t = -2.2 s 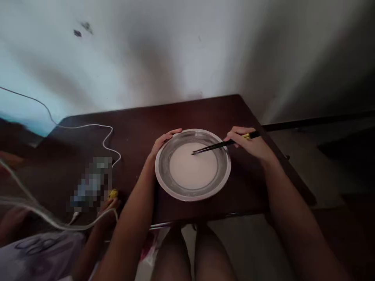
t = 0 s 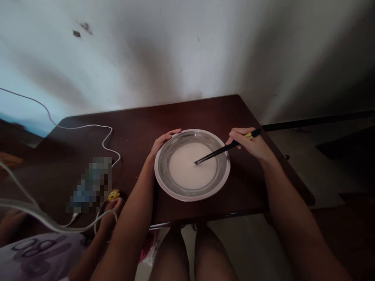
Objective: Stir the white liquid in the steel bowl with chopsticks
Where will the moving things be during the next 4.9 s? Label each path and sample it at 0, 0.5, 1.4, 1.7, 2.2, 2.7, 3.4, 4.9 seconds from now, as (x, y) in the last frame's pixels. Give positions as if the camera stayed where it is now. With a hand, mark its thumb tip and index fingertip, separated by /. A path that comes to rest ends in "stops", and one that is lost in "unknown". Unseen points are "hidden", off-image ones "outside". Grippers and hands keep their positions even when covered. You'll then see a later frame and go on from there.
black chopsticks with gold bands: (228, 148) (222, 150) (219, 146) (219, 150) (218, 146) (222, 145) (223, 150) (219, 147)
right hand: (226, 134)/(226, 147) (221, 139)/(222, 149) (221, 139)/(221, 147) (220, 140)/(220, 149) (220, 141)/(220, 147) (222, 138)/(221, 145) (223, 137)/(224, 149) (221, 140)/(220, 147)

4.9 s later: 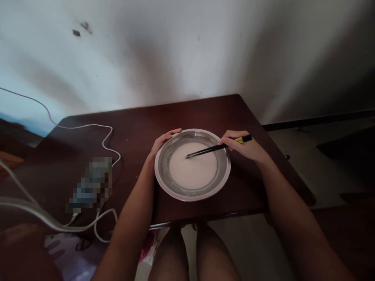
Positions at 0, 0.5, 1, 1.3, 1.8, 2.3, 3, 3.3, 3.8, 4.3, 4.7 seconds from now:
black chopsticks with gold bands: (219, 147) (219, 144) (224, 144) (215, 150) (218, 146) (222, 144) (218, 150) (227, 146) (221, 150) (216, 150) (218, 150)
right hand: (220, 139)/(220, 147) (220, 139)/(220, 146) (223, 136)/(223, 144) (218, 143)/(217, 150) (220, 141)/(219, 147) (222, 137)/(222, 145) (219, 141)/(219, 150) (225, 133)/(225, 146) (221, 139)/(221, 149) stops

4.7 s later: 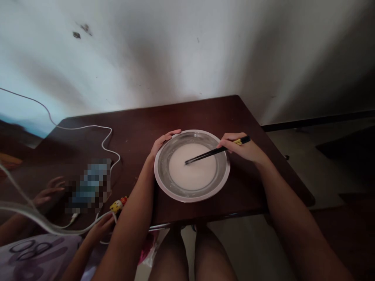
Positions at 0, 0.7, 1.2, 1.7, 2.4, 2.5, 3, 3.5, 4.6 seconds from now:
black chopsticks with gold bands: (217, 151) (229, 145) (226, 148) (223, 150) (220, 144) (226, 143) (228, 143) stops
right hand: (219, 141)/(219, 150) (227, 132)/(226, 145) (225, 136)/(224, 148) (223, 138)/(223, 150) (219, 139)/(220, 146) (226, 132)/(225, 144) (227, 131)/(226, 143) (226, 131)/(225, 142) (230, 130)/(229, 143)

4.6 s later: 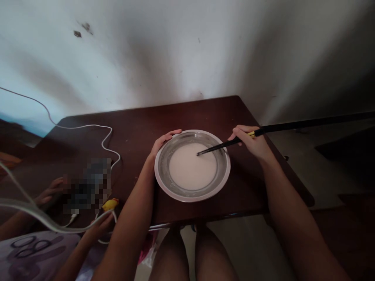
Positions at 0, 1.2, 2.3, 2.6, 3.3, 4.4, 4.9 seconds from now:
black chopsticks with gold bands: (230, 143) (220, 150) (219, 145) (222, 151) (223, 143) (230, 145) (229, 147)
right hand: (230, 130)/(229, 143) (221, 139)/(221, 149) (220, 139)/(219, 146) (223, 138)/(223, 150) (224, 135)/(223, 144) (230, 130)/(230, 145) (229, 132)/(228, 146)

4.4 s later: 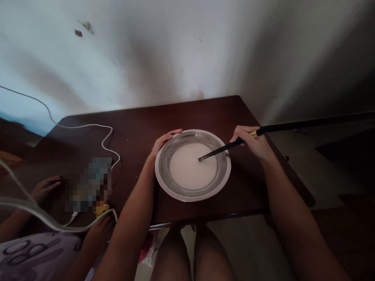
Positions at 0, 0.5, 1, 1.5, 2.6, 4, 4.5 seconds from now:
black chopsticks with gold bands: (231, 145) (230, 147) (228, 149) (227, 149) (216, 148) (215, 152) (215, 151)
right hand: (231, 130)/(231, 145) (230, 132)/(229, 146) (226, 134)/(227, 147) (225, 134)/(226, 148) (218, 141)/(218, 149) stops

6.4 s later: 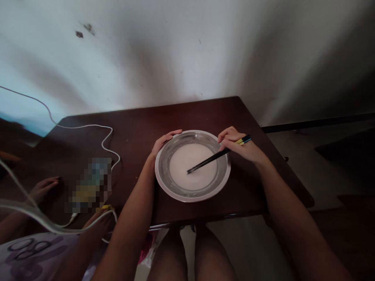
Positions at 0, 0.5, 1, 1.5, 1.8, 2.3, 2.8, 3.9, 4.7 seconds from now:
black chopsticks with gold bands: (219, 155) (220, 154) (223, 153) (225, 151) (222, 145) (222, 144) (220, 145) (228, 144) (217, 147)
right hand: (219, 143)/(219, 153) (221, 141)/(221, 152) (222, 139)/(223, 151) (225, 135)/(224, 149) (223, 134)/(221, 144) (223, 134)/(221, 144) (220, 136)/(219, 145) (228, 129)/(227, 144) (218, 138)/(217, 147)

